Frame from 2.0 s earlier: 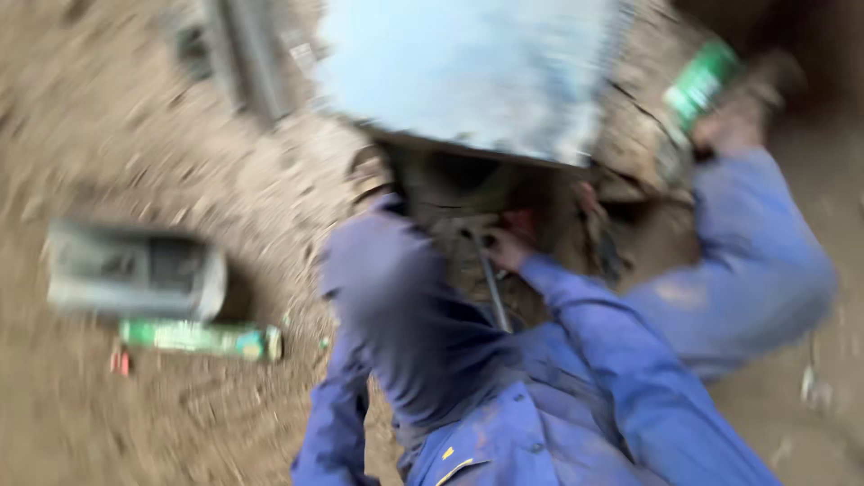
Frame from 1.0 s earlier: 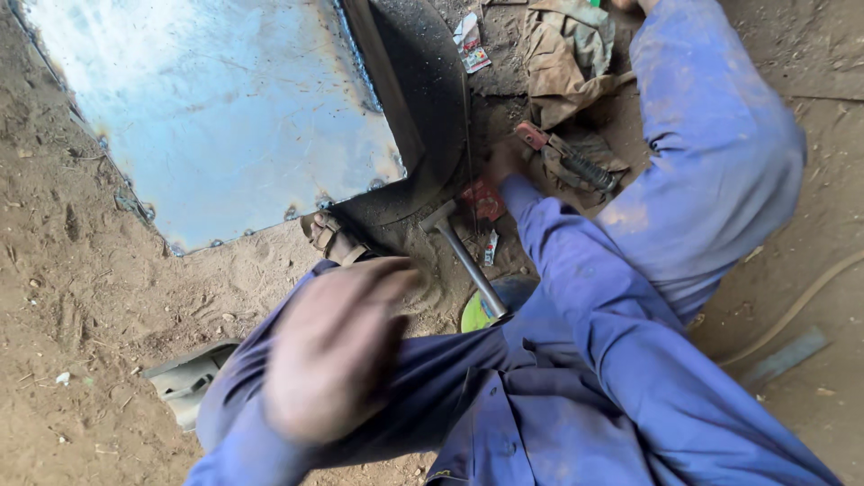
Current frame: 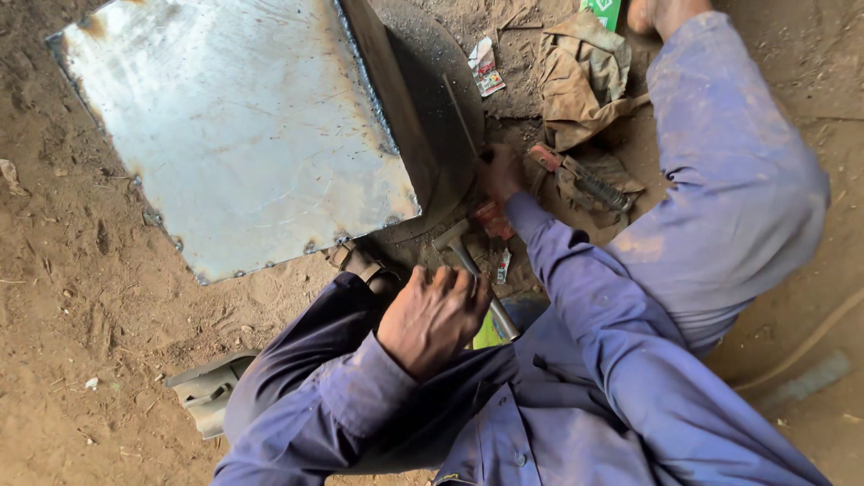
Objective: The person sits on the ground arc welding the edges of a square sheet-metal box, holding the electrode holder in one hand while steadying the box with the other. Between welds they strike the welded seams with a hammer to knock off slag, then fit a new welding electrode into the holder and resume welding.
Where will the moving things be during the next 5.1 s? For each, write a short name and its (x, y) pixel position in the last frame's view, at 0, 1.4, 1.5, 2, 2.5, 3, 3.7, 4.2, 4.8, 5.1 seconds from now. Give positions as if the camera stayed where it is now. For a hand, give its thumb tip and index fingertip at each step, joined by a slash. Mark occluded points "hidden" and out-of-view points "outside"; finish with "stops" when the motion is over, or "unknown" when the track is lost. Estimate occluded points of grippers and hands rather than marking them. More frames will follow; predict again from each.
welding electrode rod: (470, 138) (454, 114) (455, 115) (472, 102) (502, 167) (491, 130) (392, 151) (370, 131) (334, 112) (369, 137)
red-jawed electrode holder with cable: (578, 177) (578, 177) (578, 177) (578, 177) (578, 177) (578, 177) (569, 172) (569, 170) (538, 146) (551, 131)
left hand: (465, 312)/(477, 276) (458, 275)/(468, 243) (459, 274)/(467, 243) (482, 251)/(493, 202) (485, 211)/(483, 152) (465, 175)/(455, 130) (368, 194)/(375, 164) (347, 182)/(350, 154) (334, 120)/(339, 94) (377, 143)/(381, 122)
right hand: (464, 152)/(471, 146) (454, 129)/(455, 116) (454, 130)/(454, 118) (468, 132)/(473, 124) (523, 140)/(518, 130) (529, 138)/(544, 125) (569, 141)/(590, 133) (548, 176)/(576, 145) (513, 130)/(526, 105) (537, 129)/(558, 91)

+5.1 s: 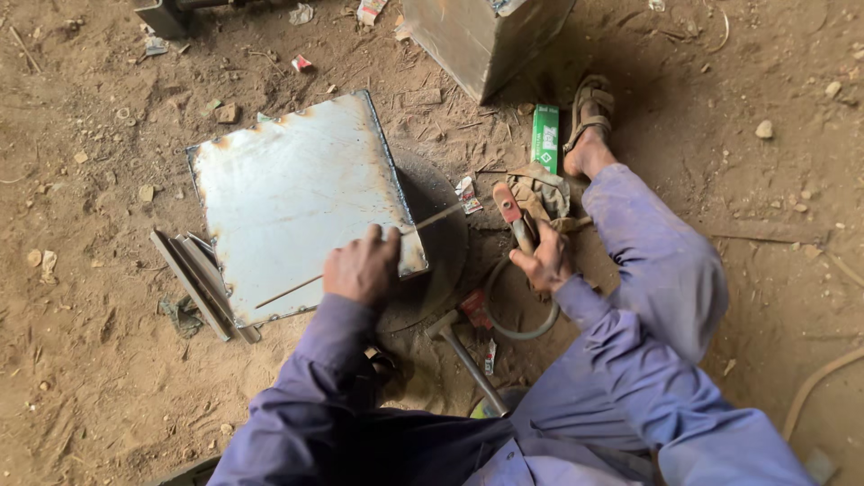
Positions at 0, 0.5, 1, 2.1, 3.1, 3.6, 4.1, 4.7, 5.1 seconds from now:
welding electrode rod: (378, 243) (336, 249) (330, 248) (359, 228) (335, 234) hidden hidden hidden hidden
red-jawed electrode holder with cable: (520, 227) (523, 226) (521, 229) (527, 235) (511, 256) (527, 247) (673, 226) (707, 186) (738, 240)
metal-handled hammer: (467, 360) (467, 360) (467, 360) (467, 360) (467, 360) (467, 360) (467, 360) (454, 350) (477, 337)
left hand: (381, 252)/(386, 238) (353, 229)/(355, 223) (348, 229)/(346, 217) (331, 256)/(348, 227) (356, 245)/(369, 223) (381, 222)/(391, 178) (487, 309)/(486, 281) (480, 395)/(476, 396) (477, 400)/(476, 392)
right hand: (512, 249)/(525, 223) (510, 246)/(522, 239) (504, 246)/(515, 241) (523, 262)/(511, 233) (507, 282)/(495, 259) (517, 255)/(514, 234) (656, 248)/(672, 184) (667, 263)/(679, 205) (730, 314)/(733, 251)

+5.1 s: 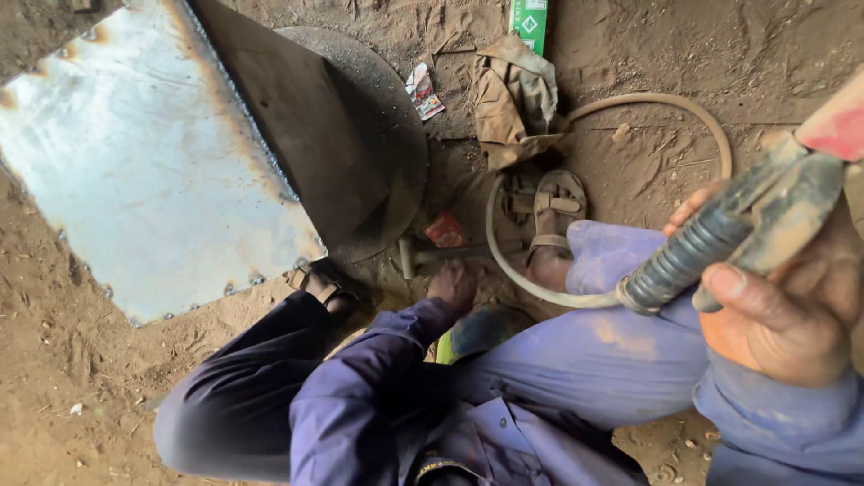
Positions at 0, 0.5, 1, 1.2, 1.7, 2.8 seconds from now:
welding electrode rod: hidden hidden hidden hidden (572, 27) (499, 194)
red-jawed electrode holder with cable: (756, 209) (754, 261) (776, 354) (788, 323) (715, 240) (673, 315)
round green and blue seat: (479, 336) (488, 352) (540, 397) (540, 366) (507, 378) (507, 378)
left hand: (468, 288)/(469, 280) (494, 394)/(487, 350) (534, 450)/(527, 430) (535, 414)/(539, 391) (557, 312)/(559, 252) (595, 467)/(623, 362)
right hand: (724, 278)/(759, 184) (748, 340)/(775, 214) (718, 332)/(753, 226) (726, 348)/(769, 240) (669, 308)/(714, 210) (651, 364)/(680, 259)

